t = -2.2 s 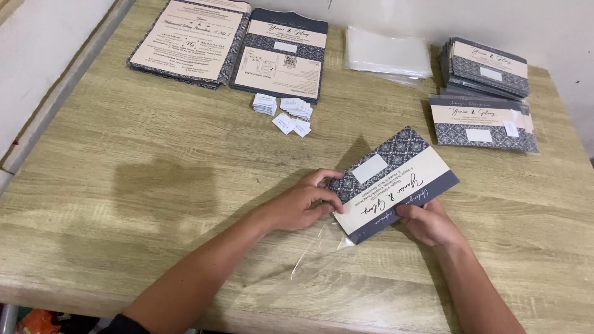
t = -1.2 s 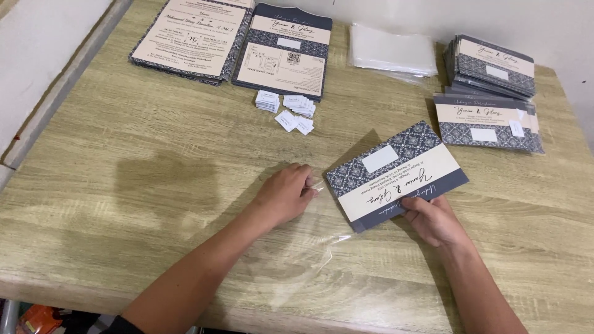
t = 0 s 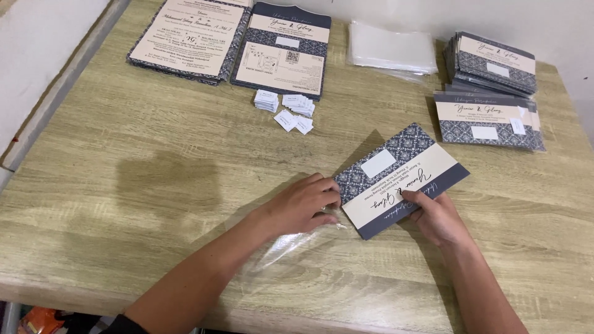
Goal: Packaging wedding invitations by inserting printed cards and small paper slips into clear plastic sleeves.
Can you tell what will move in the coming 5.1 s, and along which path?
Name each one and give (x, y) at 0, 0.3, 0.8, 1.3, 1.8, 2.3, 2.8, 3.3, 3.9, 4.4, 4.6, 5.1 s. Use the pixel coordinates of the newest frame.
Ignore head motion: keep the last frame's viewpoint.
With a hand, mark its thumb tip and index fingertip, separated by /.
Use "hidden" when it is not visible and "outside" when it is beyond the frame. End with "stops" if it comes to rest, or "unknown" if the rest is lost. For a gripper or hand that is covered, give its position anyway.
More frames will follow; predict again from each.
folded navy and cream invitation: (398, 181) (399, 182) (410, 187) (395, 188) (392, 186) (390, 182) (382, 185) (381, 182) (376, 180) (368, 187) (369, 182) (355, 196)
clear plastic sleeve: (283, 243) (283, 239) (283, 237) (288, 227) (290, 229) (284, 231) (284, 232) (289, 236) (295, 229) (294, 233) (297, 233) (302, 230)
left hand: (332, 221)/(330, 210) (334, 219)/(329, 210) (332, 221)/(330, 212) (338, 226)/(342, 219) (341, 225)/(336, 220) (341, 234)/(337, 227) (347, 230)/(340, 225) (324, 194)/(314, 174) (330, 193)/(326, 183) (332, 196)/(328, 182) (336, 194)/(329, 180) (337, 196)/(333, 179)
right hand: (402, 196)/(400, 185) (399, 195)/(398, 186) (412, 199)/(416, 180) (397, 202)/(397, 187) (394, 198)/(395, 183) (387, 191)/(390, 187) (381, 195)/(383, 187) (387, 197)/(385, 187) (379, 201)/(383, 187) (366, 216)/(369, 199) (385, 189)/(388, 183) (375, 218)/(374, 195)

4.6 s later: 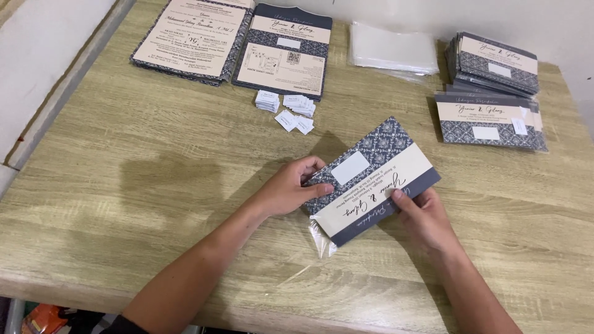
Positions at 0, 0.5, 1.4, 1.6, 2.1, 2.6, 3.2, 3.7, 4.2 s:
folded navy and cream invitation: (369, 182) (355, 196) (326, 224) (317, 231) (312, 236) (314, 239) (305, 242) (306, 239) (293, 249)
clear plastic sleeve: (297, 232) (302, 229) (313, 229) (312, 233) (312, 236) (314, 239) (305, 242) (306, 239) (295, 248)
left hand: (336, 193)/(330, 179) (337, 196)/(333, 178) (334, 196)/(333, 179) (336, 200)/(333, 182) (341, 203)/(340, 185) (341, 205)/(340, 182) (350, 217)/(359, 173) (358, 243)/(363, 213) (343, 245)/(342, 219)
right hand: (385, 189)/(388, 183) (375, 217)/(374, 194) (368, 216)/(366, 214) (359, 229)/(355, 229) (359, 231)/(353, 232) (366, 217)/(362, 218) (361, 229)/(363, 220) (360, 223)/(364, 207) (362, 224)/(358, 209)

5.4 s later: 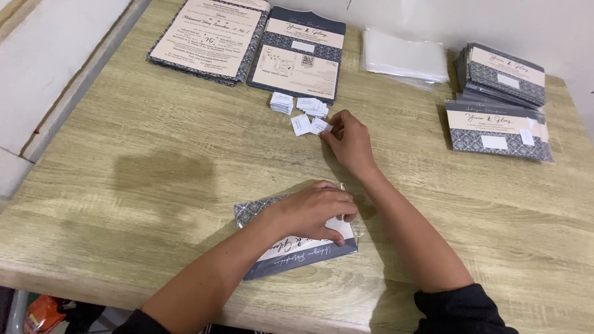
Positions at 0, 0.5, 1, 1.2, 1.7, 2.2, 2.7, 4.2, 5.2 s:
small white paper slip: (320, 127) (368, 167) (324, 133) (308, 122) (351, 163) (357, 221) (343, 224) hidden (340, 210)
left hand: (342, 247)/(344, 223) (343, 247)/(348, 221) (343, 248)/(344, 222) (342, 247)/(343, 221) (341, 246)/(344, 219) (344, 245)/(344, 218) (345, 246)/(347, 218) (343, 212)/(339, 192) (327, 185)/(314, 181)
right hand: (322, 135)/(331, 126) (378, 170)/(380, 163) (329, 134)/(332, 130) (313, 124)/(316, 122) (361, 162)/(361, 160) (358, 217)/(355, 211) (350, 219)/(345, 201) (352, 225)/(345, 205) (345, 251)/(329, 231)

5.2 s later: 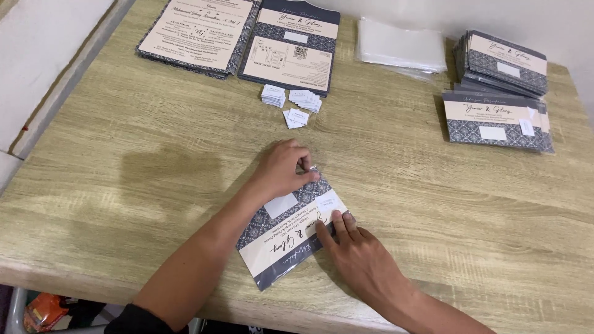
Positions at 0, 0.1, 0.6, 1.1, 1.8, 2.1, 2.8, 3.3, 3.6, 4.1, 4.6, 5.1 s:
folded navy and cream invitation: (291, 227) (291, 227) (289, 229) (290, 234) (300, 251) (293, 230) (375, 150) (369, 162) (369, 156) (373, 150) (371, 156) (369, 149)
clear plastic sleeve: (291, 227) (291, 227) (289, 229) (290, 234) (300, 251) (293, 230) (375, 150) (369, 162) (369, 156) (373, 150) (371, 156) (369, 149)
small white paper slip: (328, 202) (327, 203) (326, 204) (325, 207) (339, 227) (329, 194) (394, 120) (384, 147) (380, 135) (385, 130) (382, 138) (381, 132)
left hand: (319, 178)/(306, 174) (319, 178)/(305, 170) (316, 175)/(308, 175) (315, 182)/(308, 170) (337, 196)/(330, 195) (315, 169)/(310, 166) (320, 151)/(324, 122) (342, 175)/(341, 151) (344, 186)/(346, 152) (338, 177)/(336, 150) (338, 174)/(339, 147) (341, 173)/(335, 155)
right hand: (337, 244)/(321, 224) (337, 249)/(320, 225) (332, 256)/(329, 226) (331, 208)/(335, 189) (330, 207)/(336, 213) (345, 206)/(343, 205) (373, 182)/(378, 166) (356, 191)/(354, 177) (363, 192)/(361, 169) (365, 183)/(363, 168) (356, 185)/(359, 181) (362, 184)/(360, 180)

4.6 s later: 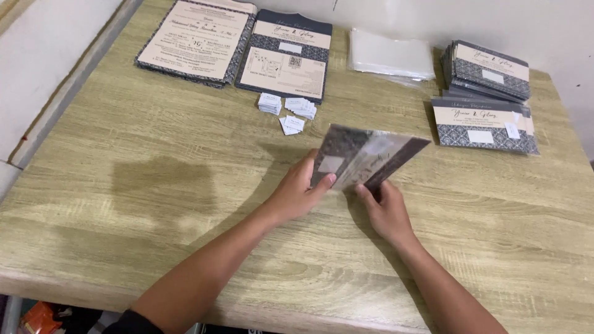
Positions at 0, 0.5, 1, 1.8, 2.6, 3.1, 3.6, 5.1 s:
folded navy and cream invitation: (366, 161) (364, 155) (336, 176) (347, 178) (361, 178) (361, 180) (358, 182) (358, 162)
clear plastic sleeve: (366, 161) (364, 155) (336, 176) (347, 178) (361, 178) (361, 180) (358, 182) (358, 162)
small white paper slip: (376, 145) (375, 138) (315, 151) (331, 170) (334, 173) stops
left hand: (334, 180)/(335, 153) (337, 178)/(331, 161) (302, 146)/(301, 141) (324, 171)/(312, 168) (324, 187)/(314, 171) (324, 188)/(311, 174) (320, 184)/(308, 172) (321, 168)/(318, 166)
right hand: (351, 190)/(355, 187) (358, 189)/(356, 185) (373, 187)/(380, 164) (382, 181)/(392, 162) (397, 169)/(414, 158) (396, 170)/(411, 162) (391, 172)/(406, 162) (387, 174)/(398, 160)

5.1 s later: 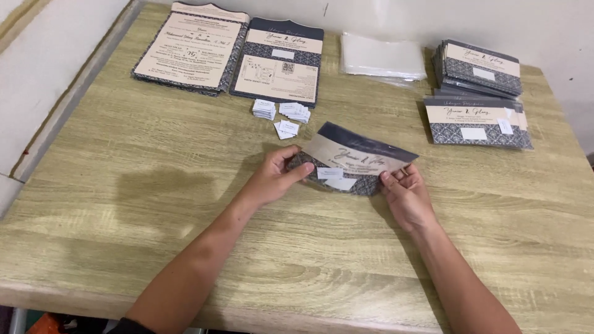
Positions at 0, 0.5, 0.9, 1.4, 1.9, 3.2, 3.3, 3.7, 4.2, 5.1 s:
folded navy and cream invitation: (350, 161) (356, 154) (351, 158) (339, 147) (399, 129) (478, 118) stops
clear plastic sleeve: (350, 161) (356, 154) (351, 158) (339, 147) (399, 129) (478, 118) stops
small white paper slip: (329, 173) (333, 170) (335, 178) (333, 165) (387, 149) hidden hidden (472, 125) stops
left hand: (314, 169)/(311, 167) (316, 174)/(310, 174) (317, 173)/(313, 169) (293, 140)/(302, 150) (313, 171)/(311, 171) (311, 174)/(311, 177) (312, 174)/(311, 176) (310, 175)/(311, 171) (297, 169)/(295, 171) (294, 173)/(292, 172)
right hand: (381, 173)/(392, 158) (387, 167)/(400, 156) (385, 170)/(396, 154) (381, 177)/(390, 154) (436, 152)/(453, 133) (435, 135)/(454, 124) (438, 136)/(452, 126) (404, 134)/(419, 119) (324, 96)/(327, 98) (316, 69)/(322, 69)

